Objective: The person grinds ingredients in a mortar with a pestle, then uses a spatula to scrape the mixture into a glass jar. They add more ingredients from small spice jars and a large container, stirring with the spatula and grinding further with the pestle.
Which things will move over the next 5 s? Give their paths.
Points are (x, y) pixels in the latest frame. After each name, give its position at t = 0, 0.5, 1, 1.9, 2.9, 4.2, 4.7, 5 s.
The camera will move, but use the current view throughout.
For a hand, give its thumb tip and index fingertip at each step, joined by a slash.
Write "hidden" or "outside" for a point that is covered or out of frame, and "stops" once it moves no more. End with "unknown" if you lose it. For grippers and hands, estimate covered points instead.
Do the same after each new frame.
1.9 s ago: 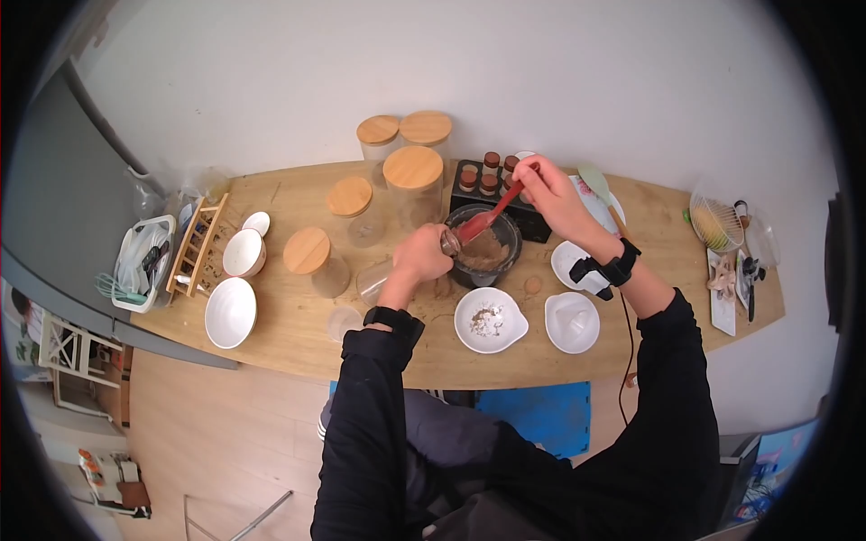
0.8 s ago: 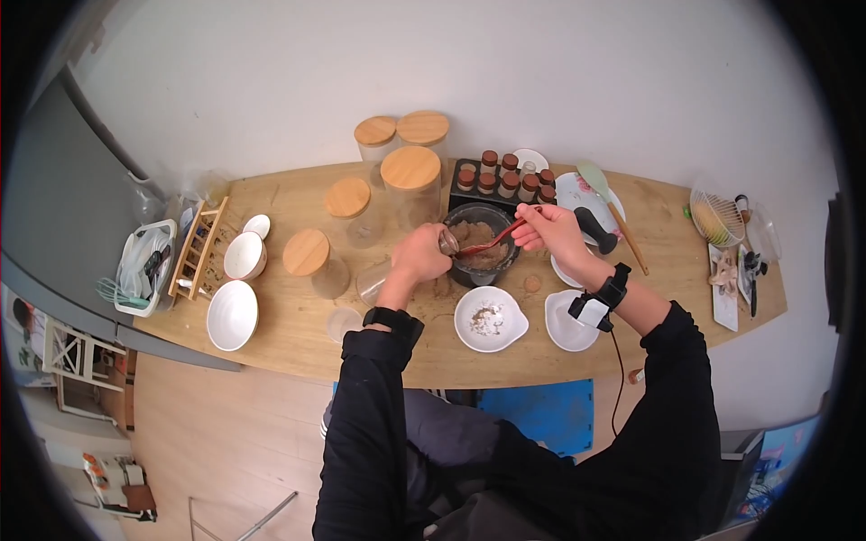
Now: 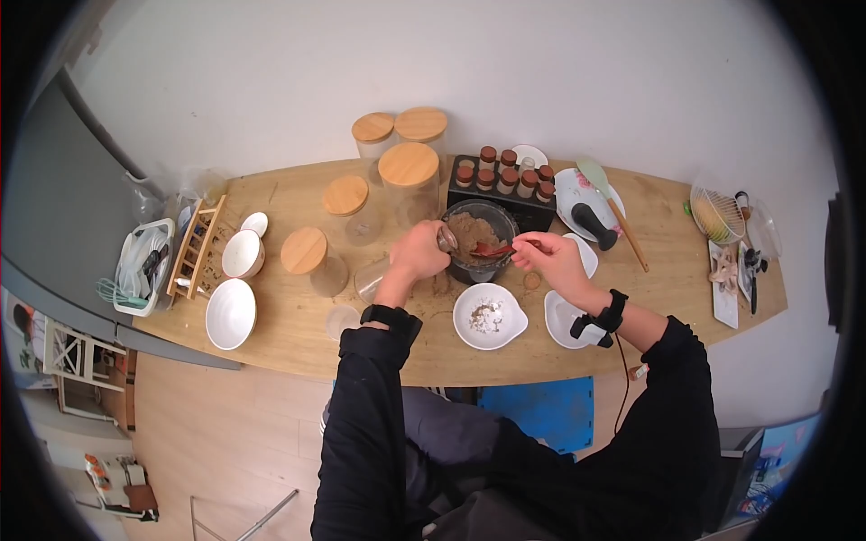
small red spatula: (506, 250) (506, 253) (505, 245) (517, 234) (502, 224) (461, 199) (412, 215) (399, 221)
right hand: (521, 246)/(514, 243) (528, 255)/(520, 248) (533, 238)/(524, 242) (558, 219)/(541, 223) (540, 204)/(523, 210) (484, 177)/(473, 183) (426, 202)/(421, 198) (412, 202)/(409, 198)

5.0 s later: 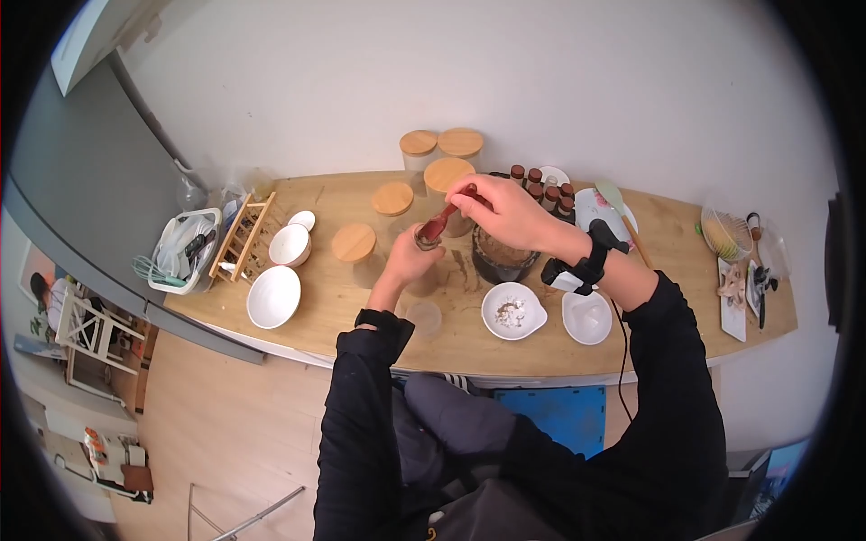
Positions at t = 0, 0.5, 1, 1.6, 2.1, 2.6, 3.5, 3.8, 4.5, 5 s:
small red spatula: (445, 215) (517, 207) (538, 227) (538, 236) stops
clear glass storage jar: (367, 265) (367, 265) (367, 265) (367, 265) (367, 263) (368, 263) (362, 235) (508, 261) (543, 268) (544, 256)
round wooden jar lid: (355, 242) (355, 242) (355, 242) (355, 242) (357, 239) (362, 239) (345, 199) (515, 237) (561, 237) (481, 200)
left hand: (443, 251)/(437, 238) (432, 247)/(427, 238) (447, 242)/(437, 232) (394, 233)/(372, 215) (363, 256)/(353, 219) (366, 265)/(369, 222) (355, 244)/(367, 177) (504, 277)/(533, 213) (580, 248)/(574, 221) (470, 163)/(496, 187)
right hand: (461, 195)/(458, 194) (548, 178)/(538, 185) (552, 215)/(546, 217) (557, 234)/(557, 230) (572, 252)/(581, 237) (579, 263)/(585, 246) (525, 262)/(527, 227) (489, 300)/(523, 213) (529, 292)/(577, 235) (530, 282)/(581, 236)

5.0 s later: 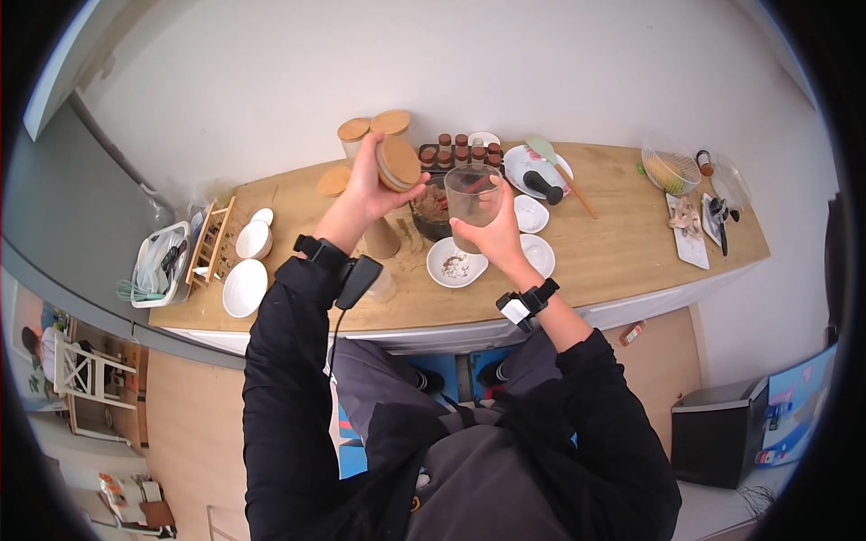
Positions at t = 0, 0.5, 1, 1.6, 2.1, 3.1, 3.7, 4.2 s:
clear glass storage jar: (472, 206) (475, 210) (478, 208) (482, 211) (483, 215) (462, 224) (449, 234) (418, 240)
round wooden jar lid: (398, 162) (294, 210) (324, 237) (327, 248) stops
left hand: (381, 133)/(409, 149) (278, 191)/(303, 194) (322, 228)/(323, 232) (327, 241)/(322, 245) (328, 245)/(314, 244) (443, 261)/(430, 202) (469, 256)/(437, 210) (437, 250)/(402, 217)
right hand: (453, 224)/(496, 179) (457, 222)/(498, 183) (458, 224)/(496, 183) (463, 227)/(499, 186) (463, 231)/(500, 190) (442, 247)/(480, 192) (446, 265)/(470, 206) (490, 187)/(497, 186)

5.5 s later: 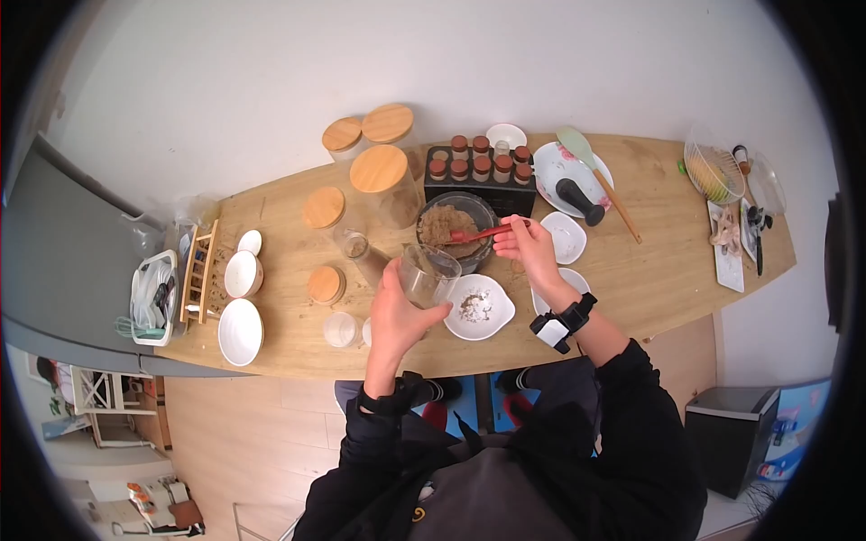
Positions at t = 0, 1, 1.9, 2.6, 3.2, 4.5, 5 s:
small red spatula: (486, 233) (469, 238) (479, 219) (484, 212) (554, 179) (555, 190) (555, 182)
right hand: (517, 216)/(504, 223) (506, 227)/(495, 224) (503, 194)/(498, 201) (518, 192)/(508, 196) (594, 176)/(582, 176) (560, 209)/(560, 199) (616, 192)/(624, 180)

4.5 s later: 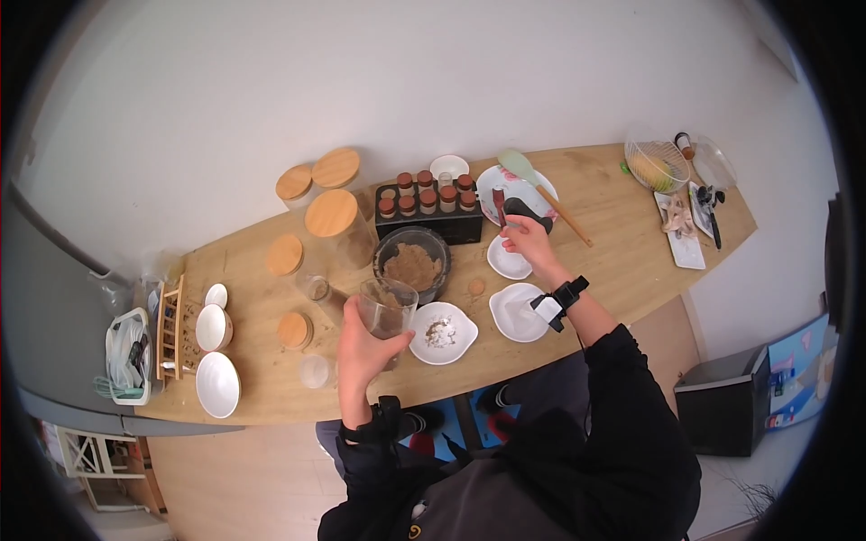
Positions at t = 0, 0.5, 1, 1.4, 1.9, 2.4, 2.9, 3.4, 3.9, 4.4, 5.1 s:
clear glass storage jar: (387, 315) (387, 315) (376, 324) (380, 323) (371, 318) (367, 322) (376, 327) (380, 321) (379, 321) (378, 318) (384, 314)
green silicone spoon with wooden handle: (543, 192) (541, 190) (562, 174) (465, 242) (441, 246) (480, 253) (471, 245) (422, 217) (455, 239) (462, 257) (481, 254)
left hand: (410, 336)/(359, 297) (409, 337)/(358, 296) (400, 348)/(347, 306) (404, 344)/(350, 309) (394, 341)/(341, 306) (391, 344)/(337, 309) (401, 346)/(351, 309) (402, 346)/(354, 306) (401, 345)/(354, 306) (399, 344)/(351, 307) (405, 337)/(359, 297)
right hand: (507, 228)/(507, 218) (561, 202)/(567, 190) (572, 200)/(574, 193) (512, 241)/(494, 229) (486, 247)/(466, 237) (525, 244)/(505, 242) (516, 245)/(497, 235) (461, 206)/(443, 201) (485, 222)/(478, 223) (494, 254)/(489, 248) (512, 252)/(503, 248)

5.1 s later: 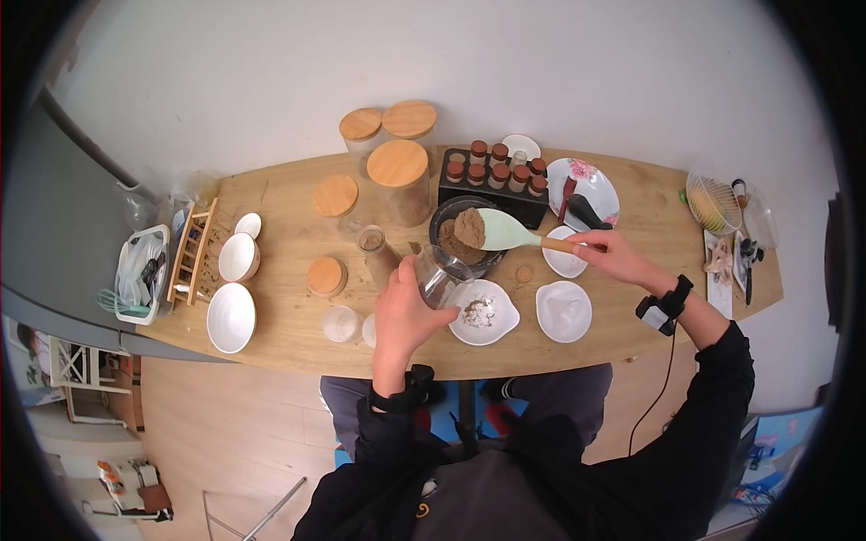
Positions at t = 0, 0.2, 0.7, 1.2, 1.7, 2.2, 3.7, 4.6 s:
green silicone spoon with wooden handle: (548, 243) (545, 245) (534, 226) (509, 200) (526, 212) (526, 242) (514, 193) (531, 233)
right hand: (577, 250)/(568, 243) (581, 251)/(570, 240) (584, 234)/(571, 219) (556, 201)/(535, 190) (561, 210)/(555, 203) (556, 248)/(552, 243) (564, 198)/(542, 185) (561, 237)/(554, 231)

